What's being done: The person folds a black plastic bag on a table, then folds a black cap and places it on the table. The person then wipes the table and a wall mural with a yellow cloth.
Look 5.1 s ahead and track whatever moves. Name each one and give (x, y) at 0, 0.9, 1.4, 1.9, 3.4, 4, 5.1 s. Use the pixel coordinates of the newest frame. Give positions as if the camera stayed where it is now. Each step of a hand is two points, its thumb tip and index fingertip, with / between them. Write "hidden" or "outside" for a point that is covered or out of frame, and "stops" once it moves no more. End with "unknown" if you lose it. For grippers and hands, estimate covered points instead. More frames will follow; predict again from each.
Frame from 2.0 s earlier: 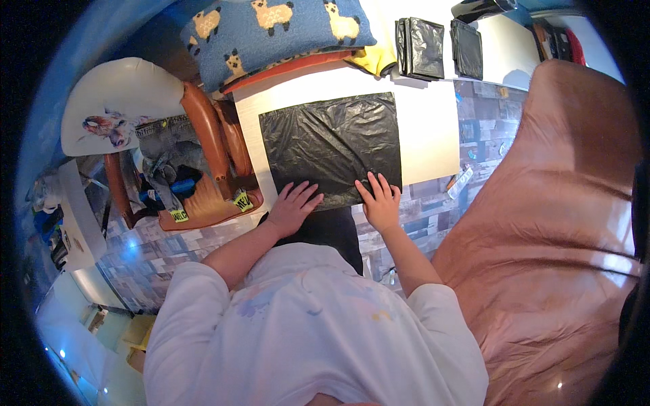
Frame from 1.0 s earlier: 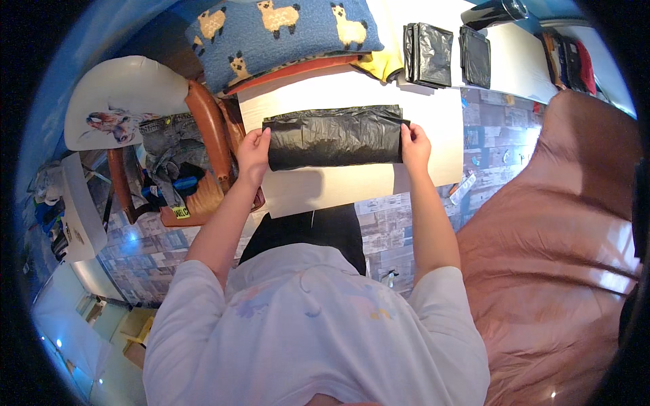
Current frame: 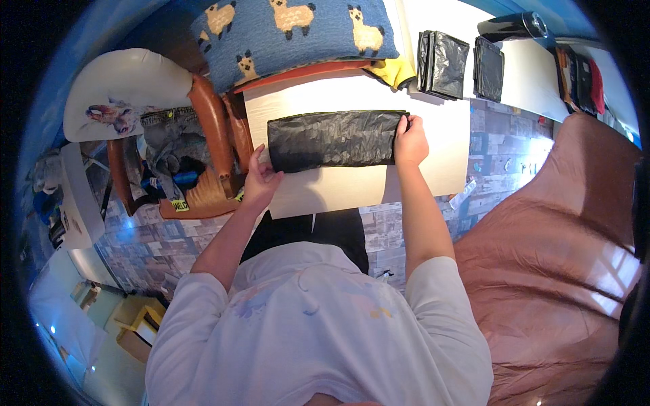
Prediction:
black plastic bag: (336, 139) (338, 142) (340, 139) (340, 139) (355, 131) (334, 139) (344, 143)
left hand: (282, 173)/(262, 147) (295, 138)/(297, 123) (328, 161)/(327, 127) (326, 154)/(323, 121) (322, 165)/(323, 126) (326, 170)/(327, 126) (341, 163)/(333, 129)
right hand: (403, 118)/(409, 121) (404, 117)/(411, 120) (403, 118)/(410, 120) (407, 120)/(416, 119) (319, 154)/(322, 126) (338, 144)/(351, 117) unknown

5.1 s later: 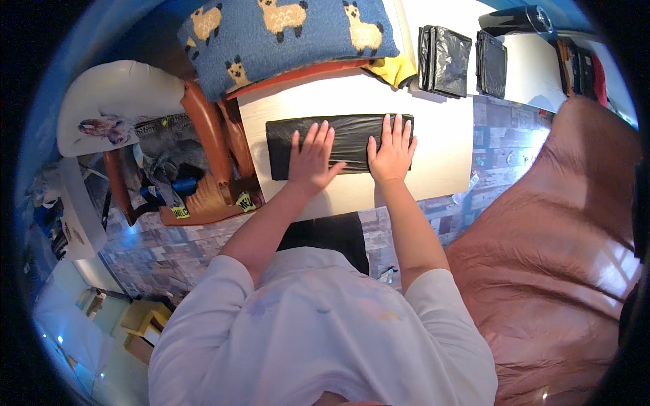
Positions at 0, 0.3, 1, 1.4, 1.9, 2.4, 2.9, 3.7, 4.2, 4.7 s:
black plastic bag: (343, 144) (336, 144) (335, 143) (359, 142) (338, 144) (344, 140) (342, 151) (360, 192) (402, 210) (499, 284)
left hand: (341, 166)/(331, 130) (289, 152)/(271, 124) (306, 143)/(288, 113) (304, 146)/(286, 113) (306, 145)/(285, 115) (336, 120)/(338, 109) (326, 127)/(321, 123) (308, 184)/(309, 161) (358, 199)/(354, 174) (486, 272)/(539, 252)

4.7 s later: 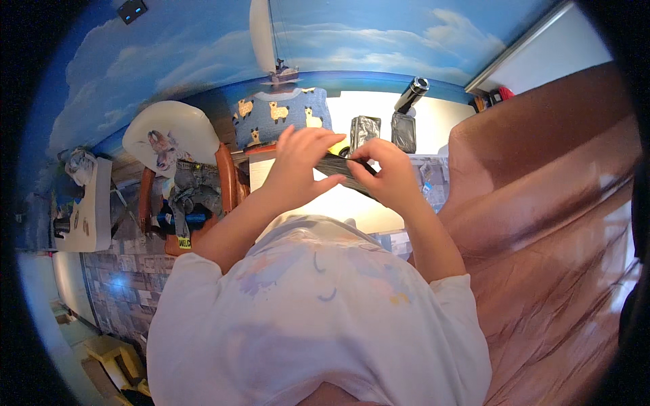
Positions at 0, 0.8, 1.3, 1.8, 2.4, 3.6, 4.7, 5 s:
black plastic bag: (341, 170) (334, 176) (339, 204) (342, 205) (346, 206) (336, 185) (326, 206) (333, 200)
left hand: (334, 168)/(335, 139) (307, 168)/(308, 144) (336, 193)/(346, 173) (339, 186)/(345, 177) (340, 195)/(349, 181) (281, 152)/(288, 151) (306, 185)/(301, 181) (295, 178)/(292, 173)
right hand: (353, 166)/(357, 159) (377, 191)/(381, 181) (347, 209)/(353, 201) (358, 194)/(357, 184) (350, 192)/(358, 171) (386, 172)/(393, 168) (348, 190)/(351, 186) (363, 182)/(363, 176)

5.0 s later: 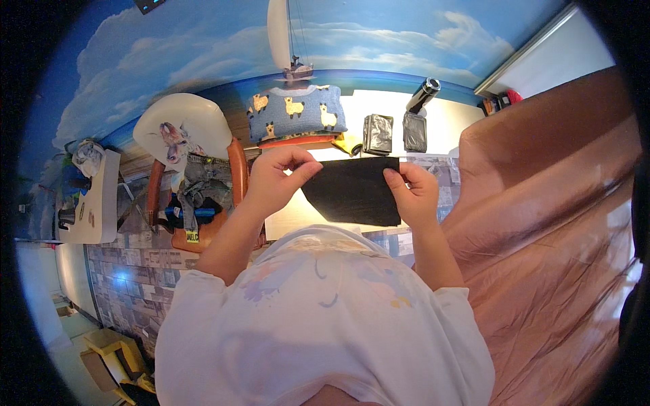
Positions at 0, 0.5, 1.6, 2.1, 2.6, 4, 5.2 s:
black plastic bag: (352, 190) (355, 183) (350, 176) (347, 180) (334, 174) (382, 135) (374, 120)
left hand: (316, 167)/(312, 162) (307, 150)/(313, 142) (327, 171)/(323, 153) (309, 170)/(316, 164) (290, 162)/(300, 163) (373, 160)/(364, 147) (378, 172)/(374, 150)
right hand: (382, 173)/(382, 168) (390, 162)/(386, 162) (378, 176)/(376, 166) (385, 173)/(380, 170) (382, 163)/(379, 147) (388, 138)/(391, 135) unknown

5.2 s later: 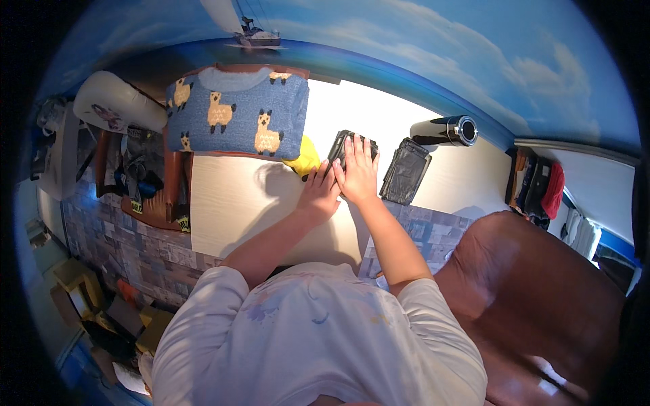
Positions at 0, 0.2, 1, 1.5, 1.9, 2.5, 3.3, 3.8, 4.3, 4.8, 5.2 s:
left hand: (339, 203)/(343, 173) (337, 202)/(342, 173) (333, 195)/(340, 169) (333, 193)/(339, 168) (333, 191)/(338, 166) (333, 190)/(338, 167) (333, 193)/(346, 172) (328, 196)/(339, 171) (269, 225)/(263, 205) (178, 248)/(166, 236) (146, 248)/(139, 240)

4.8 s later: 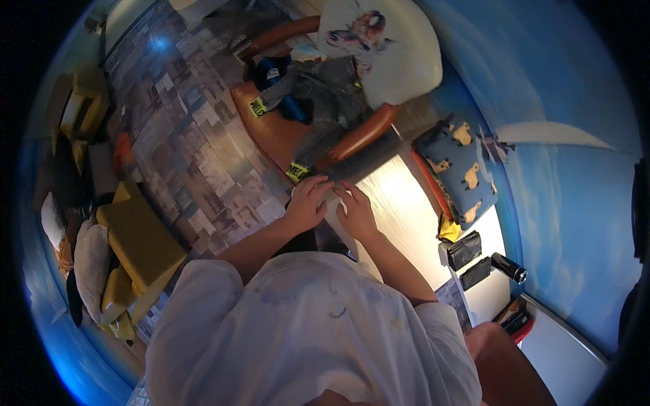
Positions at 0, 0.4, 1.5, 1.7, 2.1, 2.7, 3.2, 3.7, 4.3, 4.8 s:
black and blue garment: (288, 104) (288, 104) (284, 103) (278, 87) (287, 65) (300, 78) (339, 229) (418, 287) (419, 301) (407, 308)
left hand: (325, 201)/(331, 183) (289, 168)/(294, 155) (249, 125)/(254, 117) (258, 124)/(263, 109) (282, 98)/(290, 76) (301, 84)/(332, 71) (319, 181)/(344, 162) (433, 236)/(456, 224) (453, 237)/(475, 220) (427, 260)/(457, 244)
right hand: (342, 205)/(338, 188) (312, 171)/(307, 158) (289, 129)/(293, 127) (279, 111)/(285, 109) (301, 67)/(309, 61) (307, 111)/(359, 90) (384, 246)/(398, 235) (436, 329)/(444, 319) (441, 342)/(458, 332) (422, 335)/(433, 344)

